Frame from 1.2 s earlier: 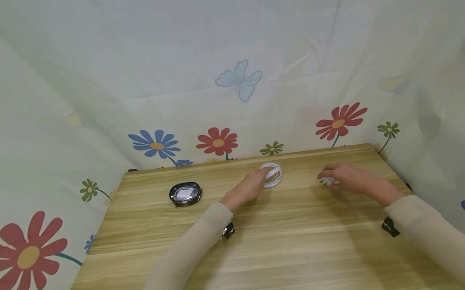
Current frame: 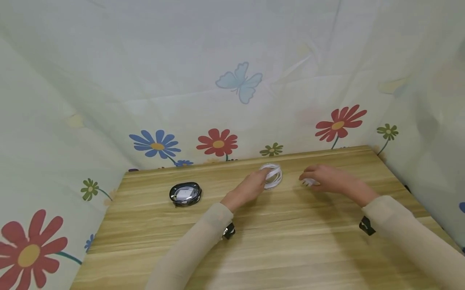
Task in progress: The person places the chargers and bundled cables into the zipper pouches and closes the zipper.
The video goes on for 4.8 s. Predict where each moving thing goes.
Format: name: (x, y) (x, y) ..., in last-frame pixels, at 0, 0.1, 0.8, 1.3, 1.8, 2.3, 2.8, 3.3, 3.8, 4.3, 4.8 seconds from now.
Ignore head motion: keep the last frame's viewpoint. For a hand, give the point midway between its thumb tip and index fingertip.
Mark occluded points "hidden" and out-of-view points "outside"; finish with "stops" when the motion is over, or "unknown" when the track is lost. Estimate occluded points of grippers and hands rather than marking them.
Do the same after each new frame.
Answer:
clear white-rimmed zipper pouch with coiled cable: (272, 176) (272, 176) (272, 176) (270, 175) (269, 174) (268, 174) (269, 173) (271, 173) (271, 173) (266, 173) (260, 175)
small white charger: (310, 182) (310, 182) (295, 182) (280, 178) (272, 174) hidden hidden hidden hidden hidden hidden
left hand: (264, 173) (264, 173) (262, 170) (263, 169) (261, 166) (261, 167) (262, 168) (262, 175) (264, 176) (259, 175) (251, 174)
right hand: (300, 183) (299, 183) (285, 183) (273, 176) (267, 172) (264, 176) (265, 174) (277, 177) (284, 180) (280, 183) (272, 184)

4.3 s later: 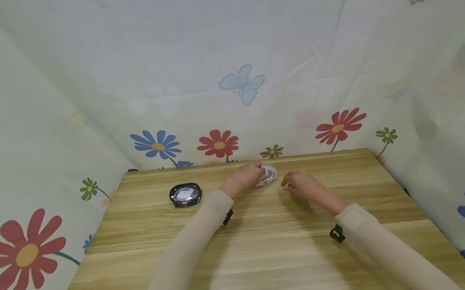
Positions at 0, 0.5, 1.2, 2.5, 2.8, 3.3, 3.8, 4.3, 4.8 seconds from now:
clear white-rimmed zipper pouch with coiled cable: (267, 175) (260, 176) (257, 183) (262, 185) (262, 186) stops
left hand: (260, 176) (252, 175) (255, 181) (256, 186) (257, 186) (257, 190) (258, 194) unknown
right hand: (280, 184) (273, 185) (262, 182) (270, 181) (266, 191) (269, 182) (268, 183) (270, 184) (271, 188)

